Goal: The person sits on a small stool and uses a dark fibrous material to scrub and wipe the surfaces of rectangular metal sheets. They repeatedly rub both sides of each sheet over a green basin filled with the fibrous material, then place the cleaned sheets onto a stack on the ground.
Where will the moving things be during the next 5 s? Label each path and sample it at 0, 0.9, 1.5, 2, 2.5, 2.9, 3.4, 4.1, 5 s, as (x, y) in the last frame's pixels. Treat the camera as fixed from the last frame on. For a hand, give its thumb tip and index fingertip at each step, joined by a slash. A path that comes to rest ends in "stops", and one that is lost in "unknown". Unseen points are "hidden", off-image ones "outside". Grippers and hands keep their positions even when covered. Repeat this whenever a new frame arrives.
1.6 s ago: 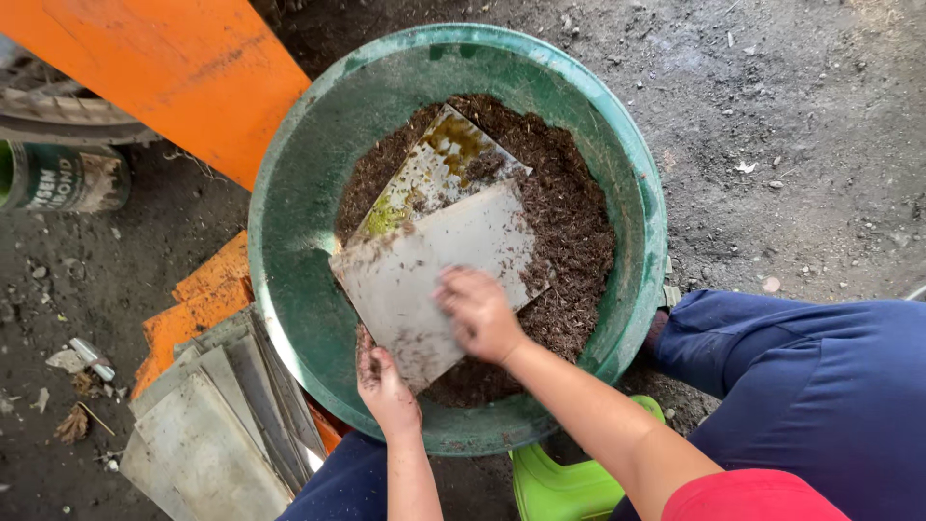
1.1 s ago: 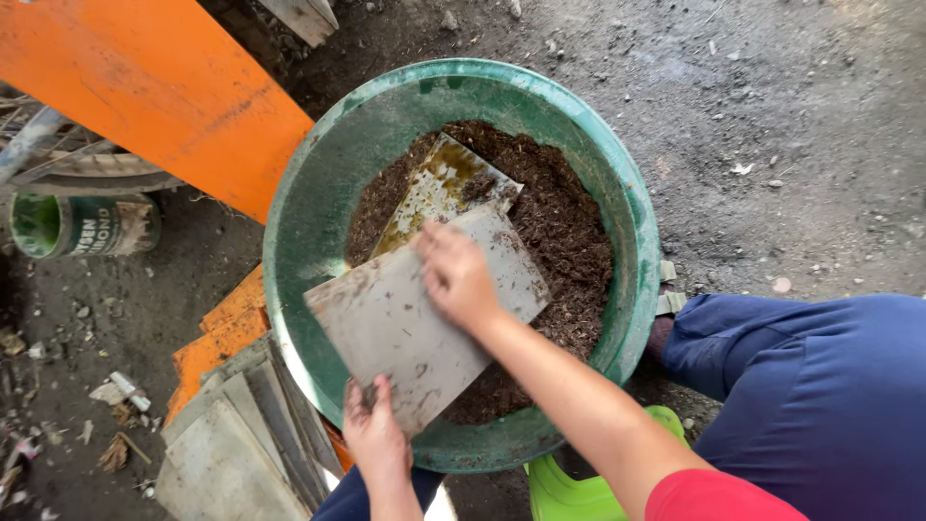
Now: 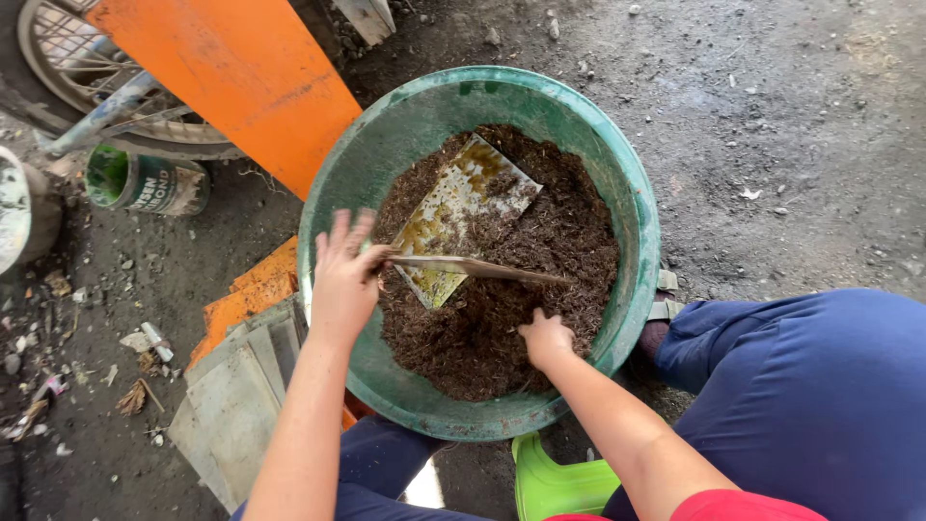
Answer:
gray rectangular metal sheet: (470, 269) (395, 253) (407, 260) (408, 255) (429, 270) (415, 295) (463, 282) (460, 282) (443, 273)
clump of dark fibrous material: (535, 321) (541, 280) (558, 310) (553, 304) (455, 212) (456, 257) (413, 281) (394, 287) (521, 141)
left hand: (378, 259)/(390, 246) (300, 297)/(298, 295) (331, 271)/(313, 273) (322, 251)/(322, 255) (374, 296)/(370, 284) (360, 322)/(358, 313) (350, 339)/(353, 317) (361, 329)/(357, 315) (331, 345)/(335, 346)
right hand: (540, 349)/(522, 328) (539, 300)/(549, 265) (550, 329)/(556, 291) (550, 322)/(558, 286) (442, 251)/(438, 198) (463, 243)/(463, 235) (401, 273)/(406, 277) (378, 278)/(382, 278) (498, 132)/(502, 142)

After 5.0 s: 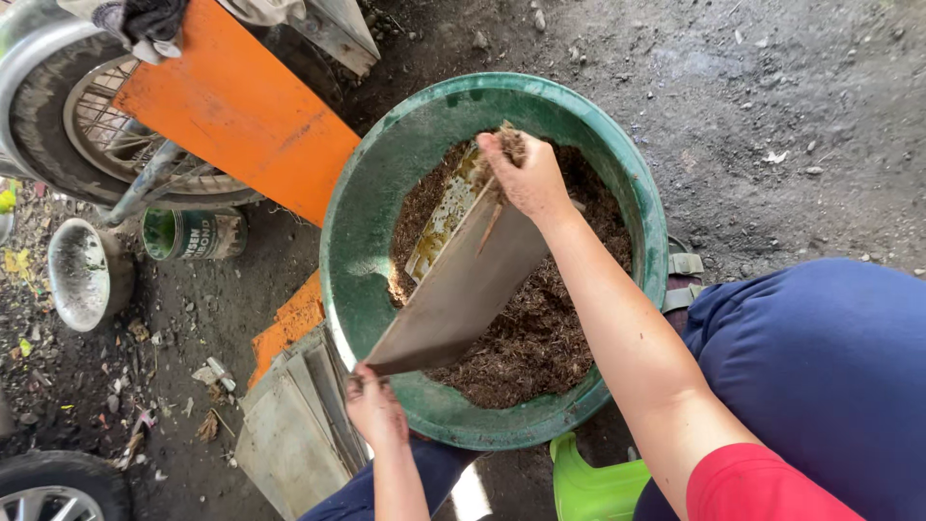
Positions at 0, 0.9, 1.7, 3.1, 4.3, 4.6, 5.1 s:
gray rectangular metal sheet: (463, 282) (466, 307) (455, 339) (416, 342) (475, 346) (487, 335) (475, 345)
clump of dark fibrous material: (509, 145) (533, 187) (511, 304) (568, 266) (517, 277) (432, 335) (550, 271)
left hand: (364, 365)/(368, 365) (408, 324)/(384, 319) (409, 328)/(410, 310) (359, 378)/(344, 368) (417, 385)/(415, 374) (408, 380)/(410, 370) (408, 390)/(419, 376)
right hand: (483, 141)/(493, 148) (521, 166)/(530, 177) (508, 286)/(501, 298) (558, 308)/(536, 256) (509, 266)/(511, 253) (441, 336)/(427, 313) (546, 277)/(537, 252)

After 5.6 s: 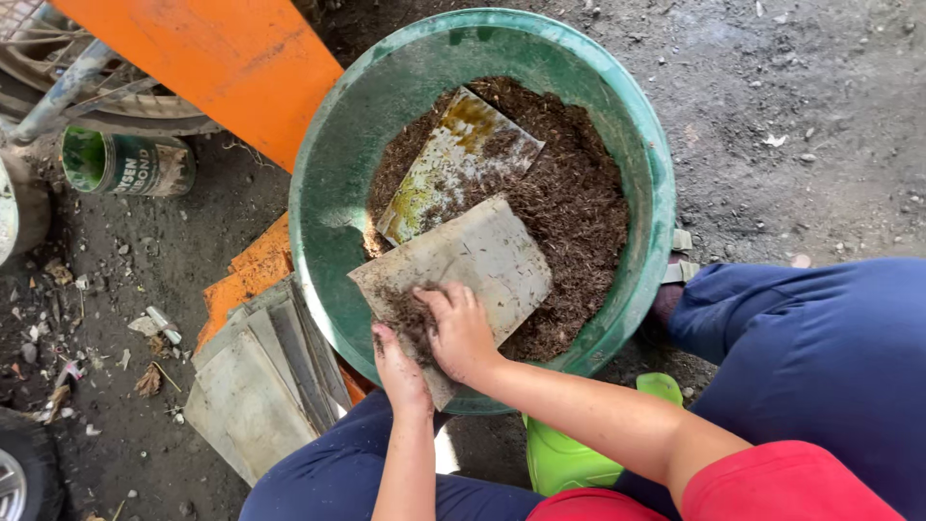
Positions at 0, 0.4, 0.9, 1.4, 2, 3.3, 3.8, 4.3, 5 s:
gray rectangular metal sheet: (460, 282) (442, 298) (468, 280) (447, 285) (464, 283) (458, 280) (451, 290) (447, 292) (458, 287)
clump of dark fibrous material: (420, 318) (499, 255) (400, 280) (471, 339) (371, 272) (478, 362) (465, 284) (470, 271) (387, 317)
left hand: (376, 326)/(386, 312) (369, 334)/(375, 324) (385, 321)/(396, 304) (362, 324)/(362, 302) (358, 331)/(368, 293) (376, 316)/(386, 303) (355, 334)/(368, 314) (345, 342)/(367, 310) (337, 335)/(365, 307)
right hand: (443, 319)/(428, 290) (503, 247)/(500, 227) (418, 297)/(389, 277) (489, 339)/(465, 332) (381, 283)/(368, 266) (487, 373)/(469, 364) (465, 296)/(461, 280) (469, 269)/(463, 266) (378, 334)/(373, 319)

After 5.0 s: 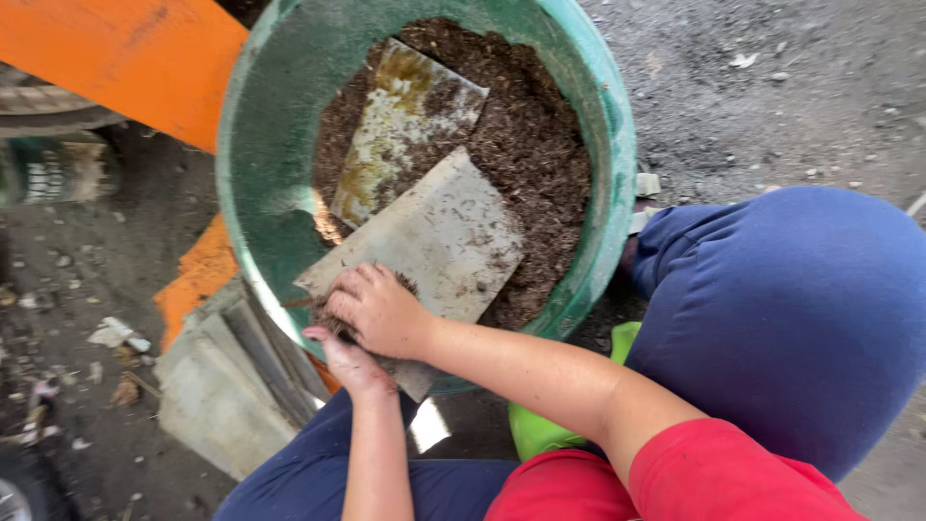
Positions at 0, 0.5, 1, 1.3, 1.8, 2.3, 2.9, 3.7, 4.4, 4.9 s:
gray rectangular metal sheet: (422, 260) (413, 266) (335, 291) (242, 316) (306, 303) (420, 252) (463, 258) (477, 259) (473, 260) (473, 239)
clump of dark fibrous material: (347, 307) (478, 259) (497, 240) (435, 299) (502, 289) (487, 207) (549, 167) (453, 245) (521, 164) (427, 291)
left hand: (300, 331)/(328, 295) (303, 317)/(327, 288) (273, 329)/(265, 313) (201, 379)/(178, 364) (258, 347)/(253, 333) (354, 276)/(358, 274) (401, 290)/(418, 289) (408, 289)/(411, 286) (373, 308)/(400, 286) (355, 296)/(392, 267)
right hand: (341, 326)/(332, 311) (479, 260)/(474, 253) (496, 254)/(506, 253) (446, 318)/(417, 304) (502, 323)/(482, 296) (480, 214)/(478, 182) (543, 177)/(544, 151) (449, 242)/(447, 216) (507, 175)/(499, 145) (435, 320)/(411, 300)

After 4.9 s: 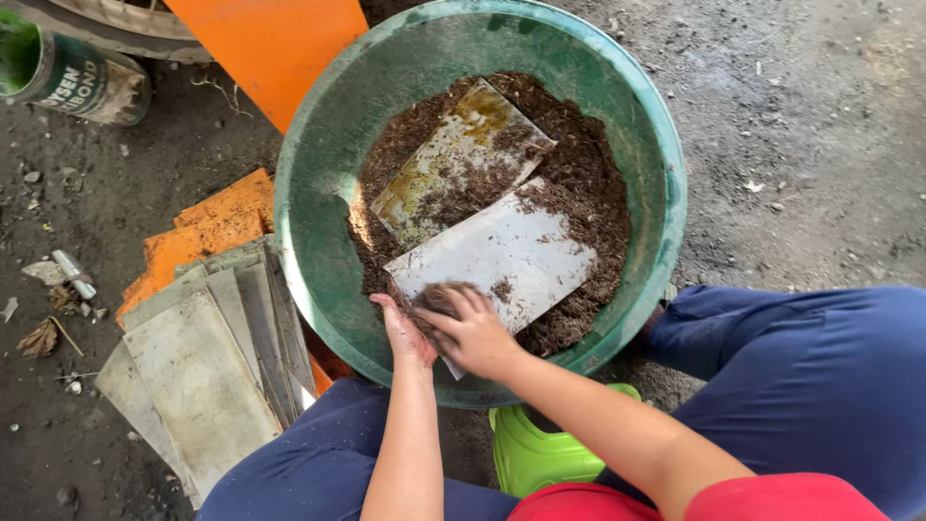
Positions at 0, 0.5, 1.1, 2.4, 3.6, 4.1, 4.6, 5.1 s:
gray rectangular metal sheet: (489, 272) (483, 254) (419, 219) (75, 301) (188, 365) stops
grease-stained rectangular metal sheet: (460, 164) (460, 164) (460, 164) (460, 164) (460, 172) (454, 179) (327, 155) (228, 201)
clump of dark fibrous material: (441, 307) (467, 309) (555, 277) hidden hidden hidden hidden hidden
left hand: (366, 294)/(402, 278) (407, 265)/(415, 274) (390, 238)/(375, 224) outside/(9, 393) (395, 225)/(401, 242) (371, 209)/(378, 221) (271, 147)/(250, 147) (185, 225)/(165, 223)
right hand: (442, 337)/(424, 311) (463, 320)/(453, 295) (528, 294)/(535, 255) (537, 292)/(536, 262) (526, 331)/(525, 286) (527, 348)/(524, 299) (464, 297)/(462, 268) (417, 206)/(409, 171)

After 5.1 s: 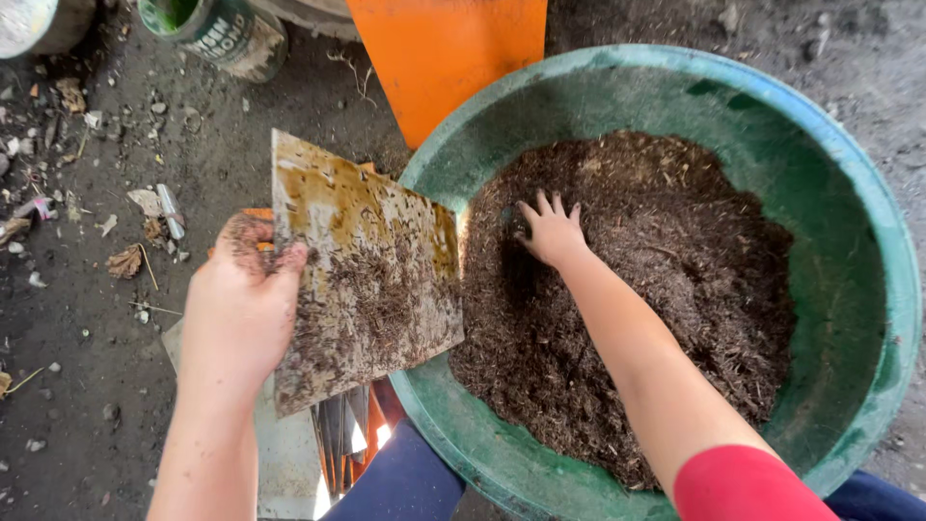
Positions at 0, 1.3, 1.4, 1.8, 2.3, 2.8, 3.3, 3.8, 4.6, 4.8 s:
grease-stained rectangular metal sheet: (365, 272) (418, 222) (429, 230) (496, 520) (633, 479) (621, 439) (625, 420) (640, 441) (666, 433) (666, 435)
clump of dark fibrous material: hidden (623, 213) (604, 233) (641, 281) (683, 295) (637, 311) (578, 350) (693, 345) (725, 273) (720, 285)
left hand: (297, 247)/(277, 235) (365, 267)/(344, 261) (373, 261)/(350, 253) (418, 284)/(391, 266) (519, 323)/(499, 307) (522, 367)/(509, 351) (497, 348)/(493, 334) (505, 348)/(503, 336) (536, 399)/(532, 373) (542, 394)/(538, 370)
right hand: (517, 242)/(519, 202) (608, 230)/(608, 189) (603, 255)/(599, 220) (641, 304)/(633, 265) (663, 294)/(696, 243) (620, 316)/(649, 294) (560, 364)/(588, 333) (675, 331)/(704, 324) (713, 265)/(744, 242) (714, 272)/(727, 268)

